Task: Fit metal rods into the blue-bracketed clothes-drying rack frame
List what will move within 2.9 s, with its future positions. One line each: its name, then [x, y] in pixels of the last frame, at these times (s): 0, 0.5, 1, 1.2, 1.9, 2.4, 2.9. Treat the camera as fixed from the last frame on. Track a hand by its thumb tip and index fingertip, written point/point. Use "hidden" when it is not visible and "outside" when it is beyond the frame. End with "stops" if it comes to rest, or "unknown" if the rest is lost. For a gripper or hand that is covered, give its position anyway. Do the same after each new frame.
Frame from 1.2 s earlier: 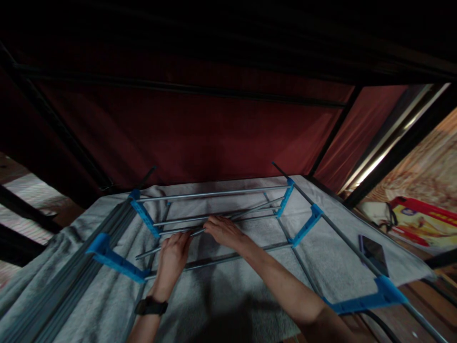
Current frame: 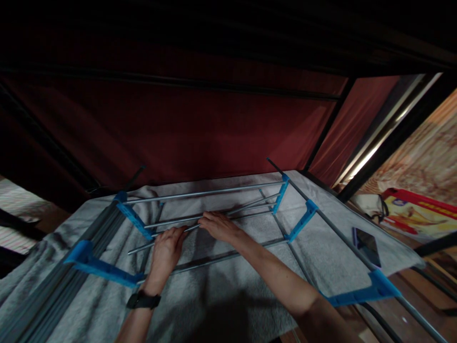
thin metal rod: [213, 220] [212, 214] [206, 215] [205, 214] [207, 213] [216, 207] [209, 213]
left hand: [185, 233]/[188, 229] [189, 225]/[191, 219] [217, 214]/[215, 213] [218, 213]/[214, 214] [217, 210]/[213, 213] [205, 212]/[210, 209] [141, 243]/[131, 235]
right hand: [201, 228]/[201, 229] [271, 207]/[269, 200] [280, 198]/[279, 191] [280, 199]/[279, 192] [279, 200]/[278, 192] [272, 210]/[280, 198] [208, 225]/[192, 214]

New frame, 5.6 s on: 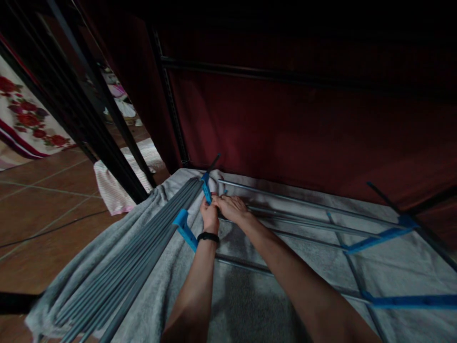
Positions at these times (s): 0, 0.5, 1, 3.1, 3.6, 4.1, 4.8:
thin metal rod: [282, 213] [284, 213] [292, 215] [311, 221] stops
right hand: [216, 202]/[214, 200] [220, 201]/[216, 198] [220, 202]/[218, 196] [301, 253]/[293, 242] [288, 244]/[276, 233] [282, 242]/[270, 230] [283, 218]/[270, 214]

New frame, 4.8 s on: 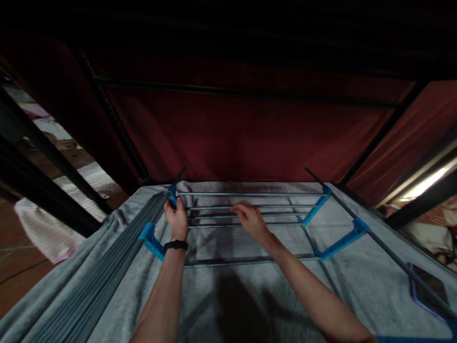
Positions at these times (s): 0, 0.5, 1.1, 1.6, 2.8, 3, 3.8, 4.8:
metal crossbar rod: [248, 194] [248, 194] [248, 194] [248, 194] [257, 196] stops
right hand: [241, 212]/[230, 211] [293, 221]/[289, 214] [297, 218]/[291, 215] [295, 220]/[289, 213] [232, 199]/[230, 198] [233, 199]/[230, 198] [234, 198]/[231, 198] [236, 201]/[231, 195]

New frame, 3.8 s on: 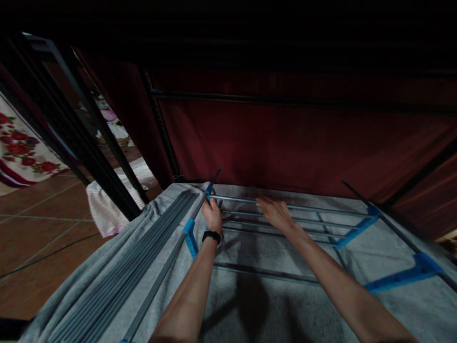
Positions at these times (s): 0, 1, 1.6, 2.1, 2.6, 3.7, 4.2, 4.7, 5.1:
right hand: [258, 204]/[254, 203] [260, 207]/[254, 200] [261, 205]/[257, 203] [259, 206]/[258, 206] [258, 207]/[257, 208] [259, 206]/[254, 199] [273, 217]/[263, 207] [262, 219]/[258, 214] [260, 218]/[257, 217]

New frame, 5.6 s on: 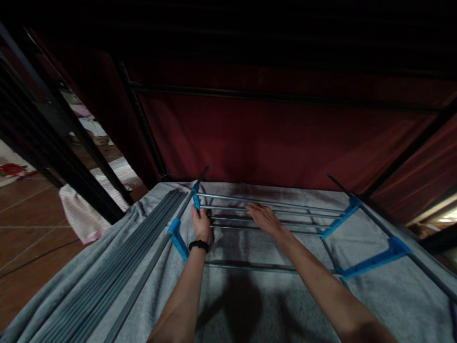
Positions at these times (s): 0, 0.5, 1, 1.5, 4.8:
metal crossbar rod: [268, 203] [268, 203] [268, 203] [268, 203] [261, 196]
right hand: [249, 214]/[246, 214] [248, 214]/[245, 213] [247, 214]/[246, 213] [247, 213]/[247, 214] [343, 193]/[333, 199]

